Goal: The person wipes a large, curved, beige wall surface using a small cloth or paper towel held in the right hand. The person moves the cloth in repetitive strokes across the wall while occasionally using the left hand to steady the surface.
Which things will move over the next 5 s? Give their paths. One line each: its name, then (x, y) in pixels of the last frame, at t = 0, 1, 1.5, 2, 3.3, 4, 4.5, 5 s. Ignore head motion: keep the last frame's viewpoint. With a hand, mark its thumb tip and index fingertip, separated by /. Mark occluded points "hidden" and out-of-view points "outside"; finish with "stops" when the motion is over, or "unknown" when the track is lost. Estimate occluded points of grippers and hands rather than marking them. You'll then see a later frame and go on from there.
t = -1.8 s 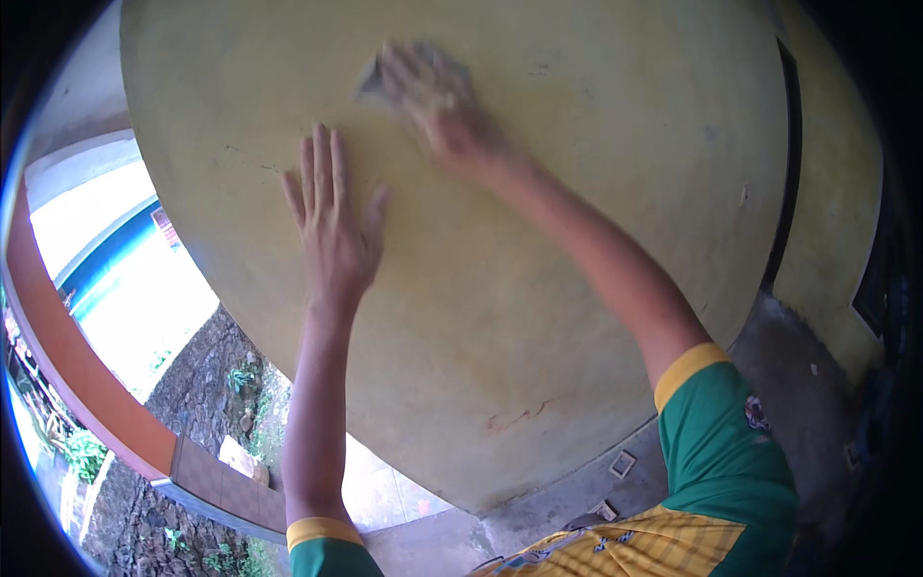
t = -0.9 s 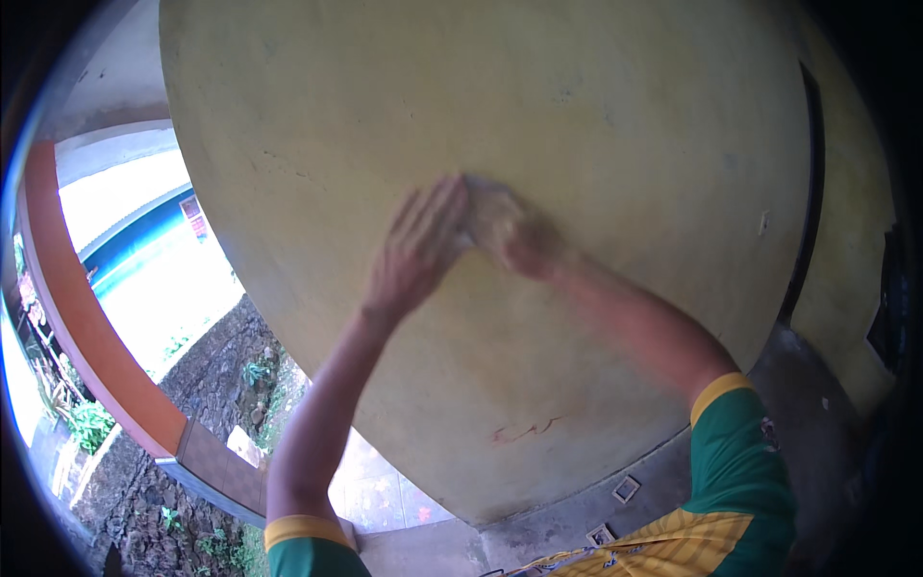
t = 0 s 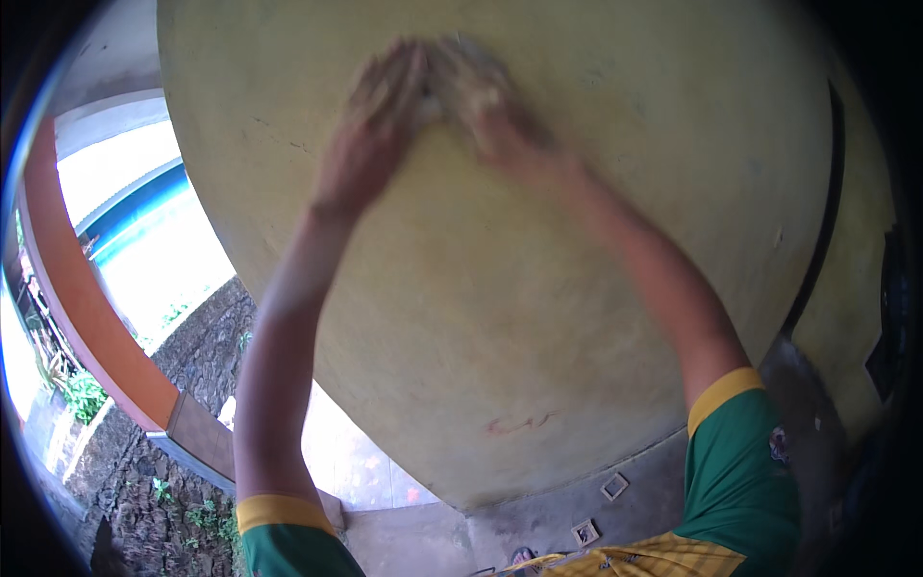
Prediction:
small grey cloth-like sheet: (454, 75) (498, 96) (541, 239) (520, 170) (350, 48) (428, 95) (483, 135) (432, 22)
left hand: (420, 122)/(427, 62) (448, 131)/(472, 78) (492, 264)/(514, 222) (476, 210)/(497, 166) (330, 101)/(336, 49) outside (496, 209)/(444, 111) (451, 79)/(402, 10)
right hand: (454, 117)/(426, 80) (496, 125)/(471, 85) (531, 260)/(511, 234) (520, 201)/(494, 171) (365, 87)/(338, 65) outside (464, 180)/(446, 125) (417, 85)/(388, 27)

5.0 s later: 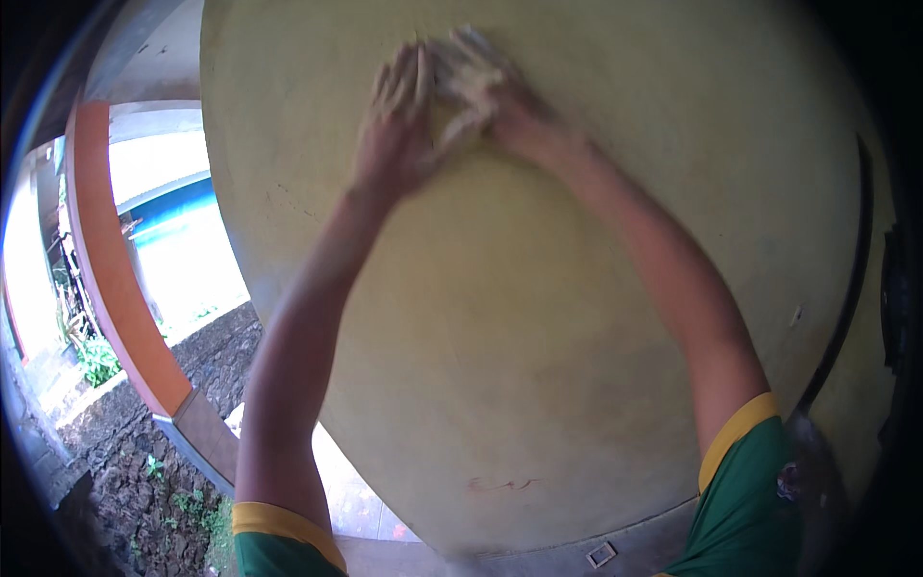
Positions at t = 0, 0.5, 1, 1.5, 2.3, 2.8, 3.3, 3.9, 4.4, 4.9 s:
small grey cloth-like sheet: (456, 65) (468, 243) (449, 331) (311, 125) (242, 69) (269, 194) (272, 232) (272, 236) (357, 375) (391, 373)
left hand: (471, 125)/(425, 51) (498, 301)/(428, 222) (485, 381)/(413, 316) (329, 175)/(293, 121) (246, 117)/(241, 81) (294, 241)/(231, 187) (301, 288)/(241, 231) unknown
right hand: (440, 129)/(414, 68) (463, 283)/(440, 228) (448, 366)/(426, 316) (314, 163)/(286, 120) (247, 113)/(226, 82) (282, 219)/(264, 192) (281, 268)/(263, 237) (273, 278)/(251, 249) (353, 391)/(332, 363) (371, 384)/(359, 351)

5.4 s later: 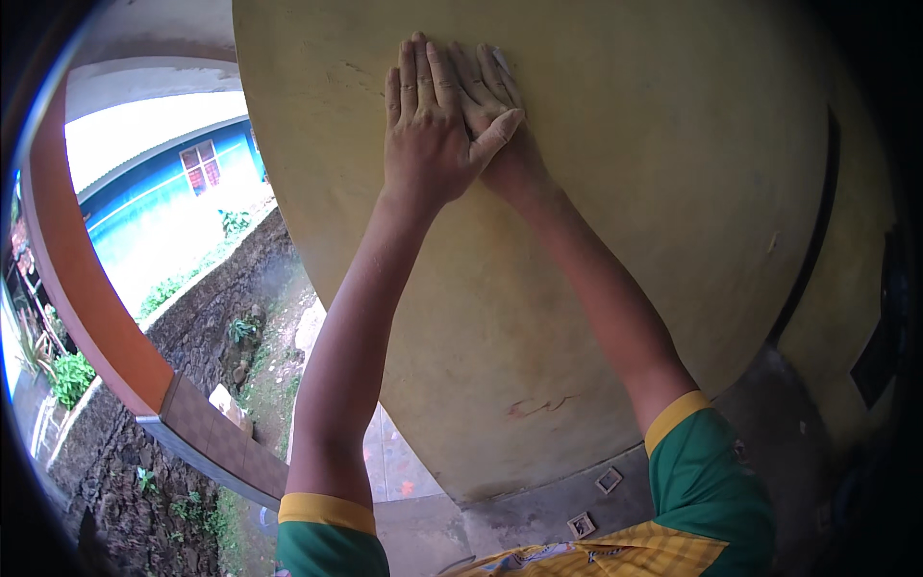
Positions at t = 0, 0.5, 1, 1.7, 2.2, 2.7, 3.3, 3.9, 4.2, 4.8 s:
small grey cloth-like sheet: (480, 78) (523, 288) (521, 133) (506, 62) (529, 210) (542, 198) (541, 175) (540, 151) (555, 169) (585, 207)
left hand: (518, 139)/(432, 60) (549, 327)/(488, 264) (544, 217)/(496, 126) (535, 156)/(473, 49) (566, 266)/(500, 188) (577, 260)/(521, 188) outside (582, 215)/(504, 127) outside (613, 270)/(556, 192)

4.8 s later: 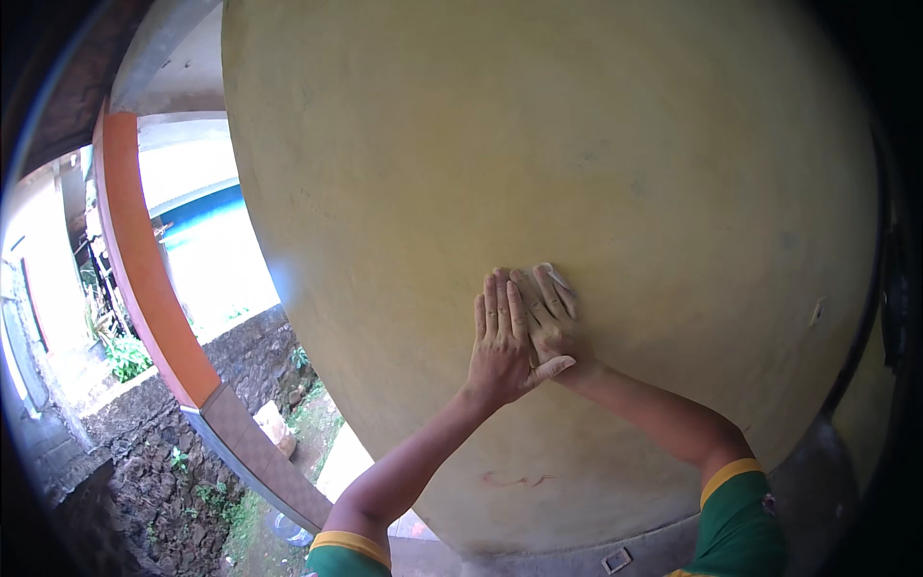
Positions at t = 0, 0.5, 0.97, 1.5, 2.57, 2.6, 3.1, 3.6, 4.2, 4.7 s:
small grey cloth-like sheet: (541, 294) (553, 287) (564, 281) hidden (646, 74) (652, 84) (677, 248) (641, 121) (660, 75) (686, 239)
left hand: (569, 362)/(505, 280) (438, 26)/(453, 3) (586, 355)/(528, 264) (545, 18)/outside (672, 82)/(628, 22) (679, 112)/(636, 42) (688, 305)/(668, 222) (553, 238)/(529, 180) (551, 288)/(523, 233) (460, 239)/(432, 185)
right hand: (518, 320)/(513, 277) (407, 33)/(394, 1) (537, 313)/(534, 267) outside (617, 91)/(616, 36) (622, 107)/(623, 51) (646, 269)/(647, 228) (630, 159)/(614, 124) (643, 95)/(634, 63) (669, 251)/(667, 221)

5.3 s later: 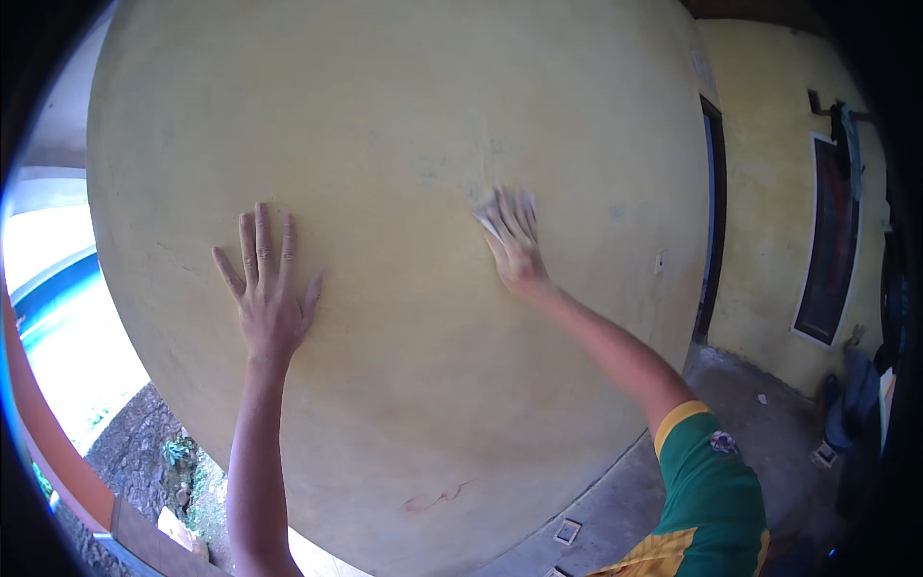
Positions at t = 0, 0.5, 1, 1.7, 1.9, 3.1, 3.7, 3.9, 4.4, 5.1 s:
small grey cloth-like sheet: (505, 215) (523, 89) (509, 63) (494, 57) (443, 50) (374, 93) (444, 219) (365, 71) (361, 237) (408, 159)
right hand: (485, 219)/(477, 191) (500, 102)/(500, 74) (489, 77)/(485, 53) (468, 66)/(471, 40) (416, 67)/(419, 35) (364, 120)/(332, 99) (438, 245)/(407, 220) (355, 103)/(329, 80) (358, 275)/(324, 251) (406, 186)/(374, 164)

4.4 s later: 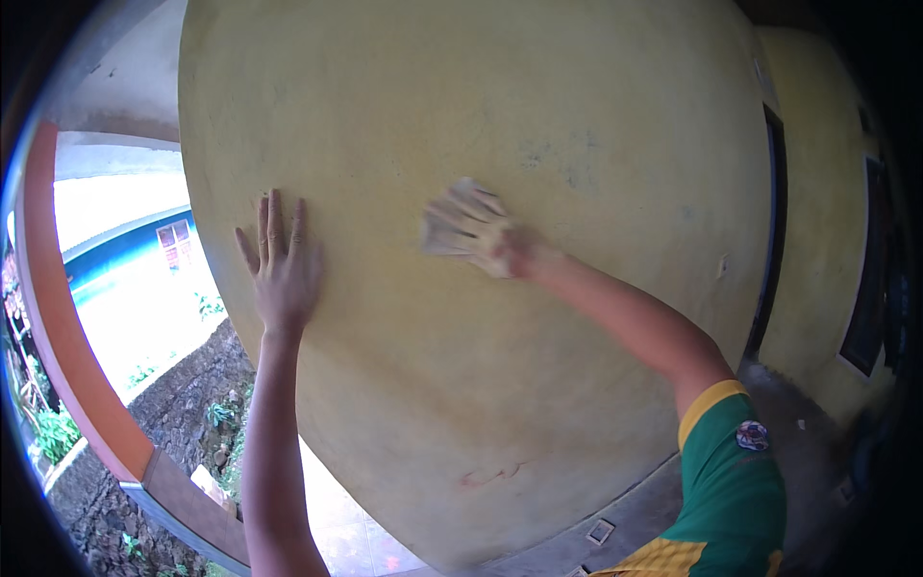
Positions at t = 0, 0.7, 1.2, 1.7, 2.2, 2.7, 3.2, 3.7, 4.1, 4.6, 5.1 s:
small grey cloth-like sheet: (459, 219) (503, 153) (452, 43) (504, 130) (467, 262) (394, 96) (395, 307) (383, 179) (438, 258) (474, 174) (391, 140)
left hand: (315, 244)/(303, 200) (311, 246)/(300, 201) (365, 230)/(345, 178) (350, 236)/(340, 185) (343, 240)/(331, 193) (351, 232)/(329, 180) (399, 353)/(382, 299) (382, 201)/(390, 159) (442, 279)/(451, 245) (482, 203)/(498, 168) (422, 155)/(418, 128)
right hand: (453, 254)/(424, 229) (500, 177)/(473, 154) (430, 74)/(412, 45) (493, 153)/(471, 130) (463, 300)/(440, 261) (376, 141)/(351, 112) (415, 335)/(391, 315) (586, 421)/(580, 413) (639, 536)/(638, 536) (593, 285)/(602, 248) (561, 184)/(566, 143)

